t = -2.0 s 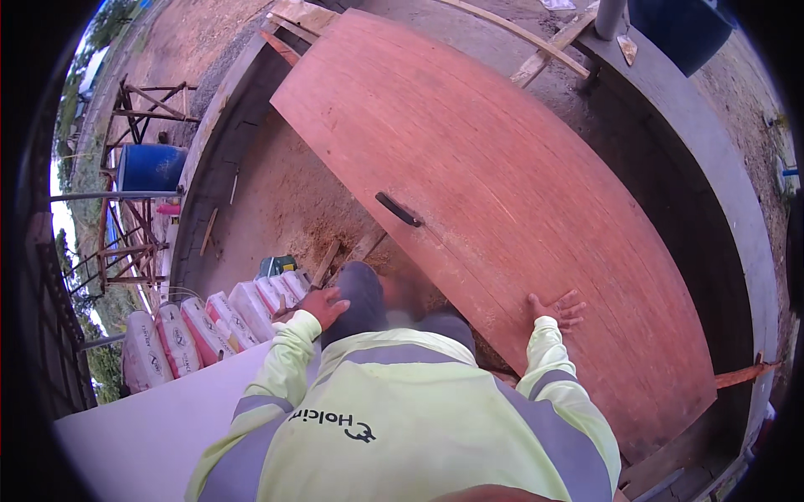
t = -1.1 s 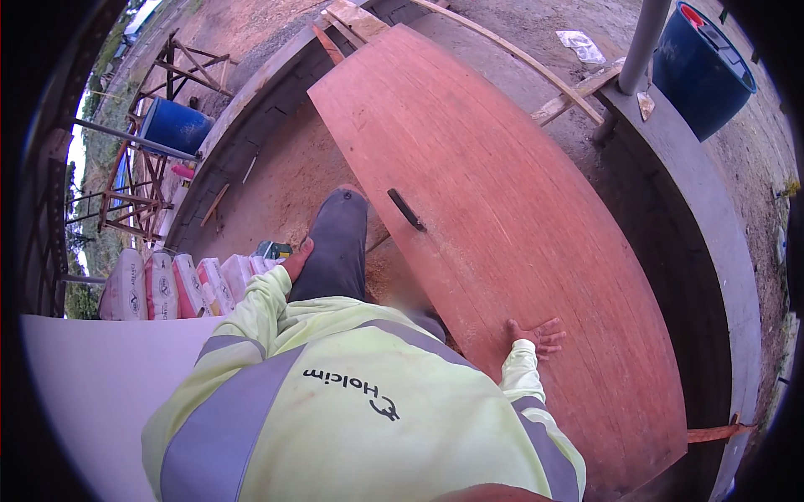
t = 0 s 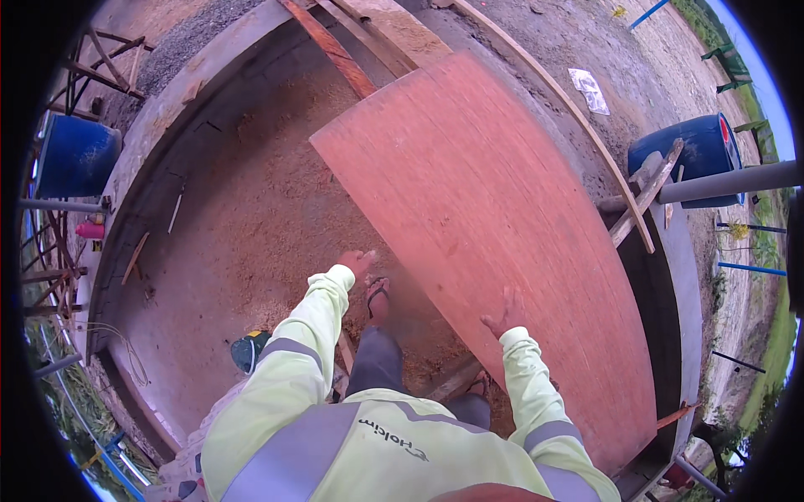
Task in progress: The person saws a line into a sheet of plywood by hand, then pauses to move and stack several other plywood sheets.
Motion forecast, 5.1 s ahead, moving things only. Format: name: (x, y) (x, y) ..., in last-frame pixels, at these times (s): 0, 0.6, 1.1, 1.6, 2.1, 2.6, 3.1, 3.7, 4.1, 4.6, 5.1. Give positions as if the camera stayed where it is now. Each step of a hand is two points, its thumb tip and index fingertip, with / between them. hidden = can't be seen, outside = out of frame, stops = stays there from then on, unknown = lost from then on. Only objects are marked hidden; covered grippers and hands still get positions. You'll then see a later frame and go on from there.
hand saw with black handle: (544, 380) (544, 380) (544, 380) (544, 380) (544, 380) (544, 380) (544, 380) (544, 373) (529, 356) (523, 354) (561, 305)
large reddish plywood sheet: (528, 257) (510, 242) (502, 236) (532, 288) stops
left hand: (374, 255)/(364, 266) (392, 220)/(384, 216) (400, 215)/(389, 217) (278, 330)/(267, 321) (285, 347)/(281, 345) (273, 257)/(271, 251) (371, 205)/(377, 191) (545, 389)/(553, 373) (524, 354)/(534, 350) (518, 360)/(524, 350) (544, 281)/(564, 274)
right hand: (483, 320)/(508, 287) (475, 274)/(511, 249) unknown

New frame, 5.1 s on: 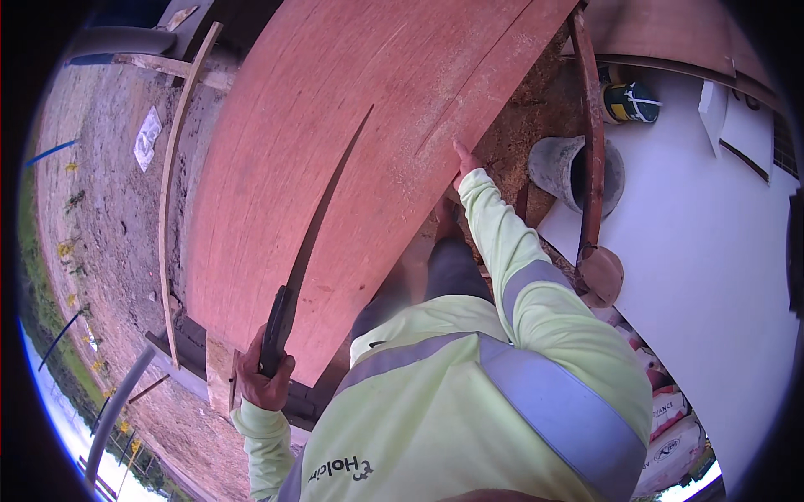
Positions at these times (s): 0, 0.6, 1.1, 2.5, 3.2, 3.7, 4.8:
hand saw with black handle: (305, 251) (351, 198) (352, 182) (368, 147) (368, 147) (372, 139) (369, 239)
large reddish plywood sheet: (345, 138) (345, 138) (345, 138) (342, 165) (350, 159) (354, 139) (354, 139)
wooden support beam: (170, 68) (456, 175) (453, 178) (450, 187) (455, 198) (466, 187) (466, 187)
left hand: (291, 358)/(272, 319) (341, 298)/(321, 274) (349, 283)/(332, 266) (351, 295)/(361, 290) (353, 298)/(361, 295) (370, 227)/(345, 198) (334, 323)/(323, 297)
right hand: (454, 143)/(466, 148) (476, 148)/(457, 144) (465, 154)/(448, 151) (459, 152)/(446, 151) (454, 152)/(444, 150) (493, 144)/(498, 136) (448, 149)/(466, 112)

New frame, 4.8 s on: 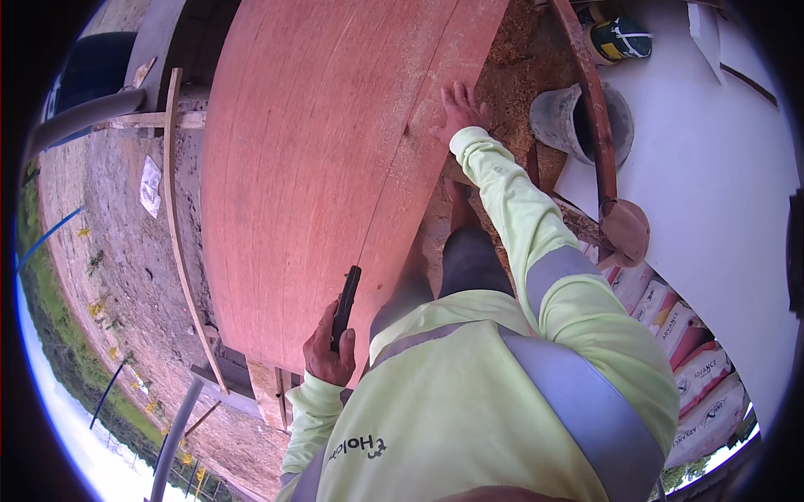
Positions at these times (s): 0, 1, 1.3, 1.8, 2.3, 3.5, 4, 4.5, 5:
hand saw with black handle: (364, 245) (392, 169) (381, 214) (372, 226) (370, 234) (408, 152) (408, 159) (401, 174) (397, 189)
left hand: (348, 334)/(334, 309) (389, 208)/(380, 187) (374, 265)/(361, 241) (359, 283)/(349, 257) (362, 292)/(349, 265) (402, 189)/(391, 167) (399, 191)/(392, 169) (390, 217)/(383, 196) (384, 237)/(377, 214)
right hand: (436, 129)/(445, 86) (437, 119)/(437, 65) (439, 118)/(437, 67) (441, 116)/(436, 66) (439, 120)/(436, 66) (441, 120)/(441, 66) stops

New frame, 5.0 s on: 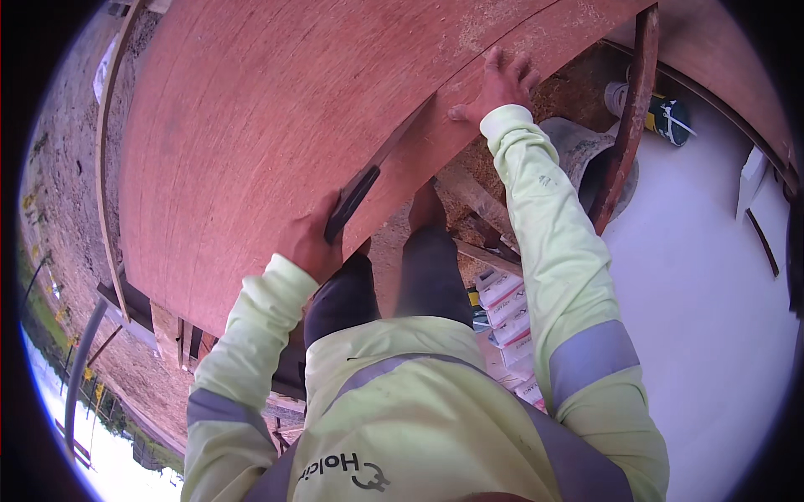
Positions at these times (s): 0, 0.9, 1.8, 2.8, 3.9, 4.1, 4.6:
hand saw with black handle: (374, 172) (316, 250) (346, 208) (328, 234) (348, 201) (379, 158) (375, 162)
left hand: (338, 226)/(338, 193) (275, 351)/(266, 316) (309, 282)/(306, 251) (282, 334)/(275, 291) (310, 288)/(306, 246) (355, 200)/(358, 170) (346, 207)/(353, 174)
right hand: (463, 111)/(501, 50) (456, 109)/(496, 48) (459, 107)/(499, 44) (286, 304)/(286, 295) (295, 265)/(298, 261) (359, 185)/(361, 169) (350, 191)/(350, 176)

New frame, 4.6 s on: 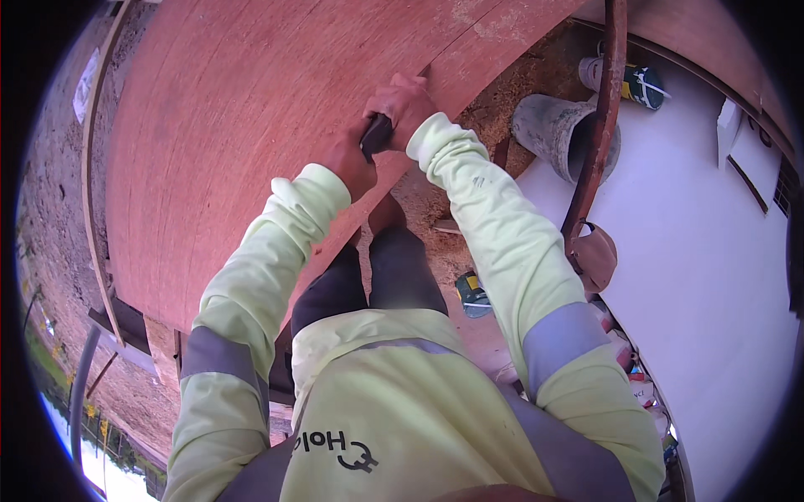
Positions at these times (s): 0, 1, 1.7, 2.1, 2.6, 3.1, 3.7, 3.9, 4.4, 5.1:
hand saw with black handle: (382, 125) (388, 117) (376, 140) (378, 130) (381, 123) (375, 119) (466, 36) (481, 34) (454, 90) (469, 51)
large reddish plywood sheet: (276, 107) (276, 107) (276, 107) (276, 107) (276, 107) (304, 57) (348, 13) (352, 13) outside outside
left hand: (356, 172)/(360, 140) (346, 195)/(346, 153) (338, 200)/(342, 170) (350, 185)/(355, 151) (377, 168)/(357, 137) (367, 169)/(355, 139) (456, 71)/(440, 51) (474, 73)/(455, 55) (416, 188)/(405, 138) (450, 87)/(443, 65)
right hand: (358, 157)/(359, 140) (345, 176)/(347, 161) (346, 176)/(351, 160) (352, 164)/(354, 148) (412, 119)/(449, 113) (417, 110)/(413, 130) (490, 50)/(478, 70) (501, 45)/(492, 64) (432, 155)/(425, 126) (452, 73)/(455, 54)

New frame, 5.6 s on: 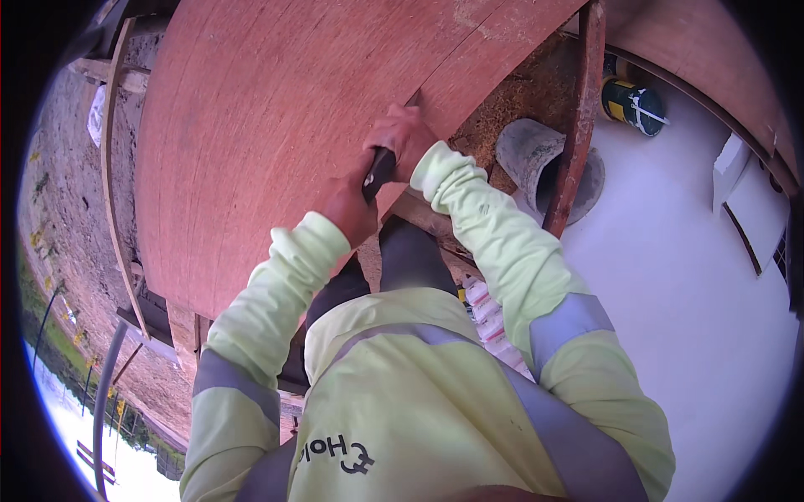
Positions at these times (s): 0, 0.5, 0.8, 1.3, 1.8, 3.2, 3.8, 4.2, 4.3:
hand saw with black handle: (386, 157) (378, 168) (370, 181) (366, 179) (361, 188) (382, 142) (362, 173) (379, 147) (363, 167)
left hand: (376, 201)/(373, 151) (354, 227)/(359, 181) (343, 281)/(333, 234) (330, 281)/(327, 235) (333, 265)/(328, 222) (359, 188)/(359, 158) (345, 217)/(344, 187) (358, 186)/(360, 159) (345, 209)/(345, 178)
right hand: (369, 179)/(370, 161) (360, 199)/(362, 180) (347, 241)/(346, 223) (340, 239)/(340, 223) (339, 228)/(340, 214) (363, 173)/(363, 149) (349, 195)/(346, 178) (358, 172)/(359, 153) (350, 192)/(348, 171)

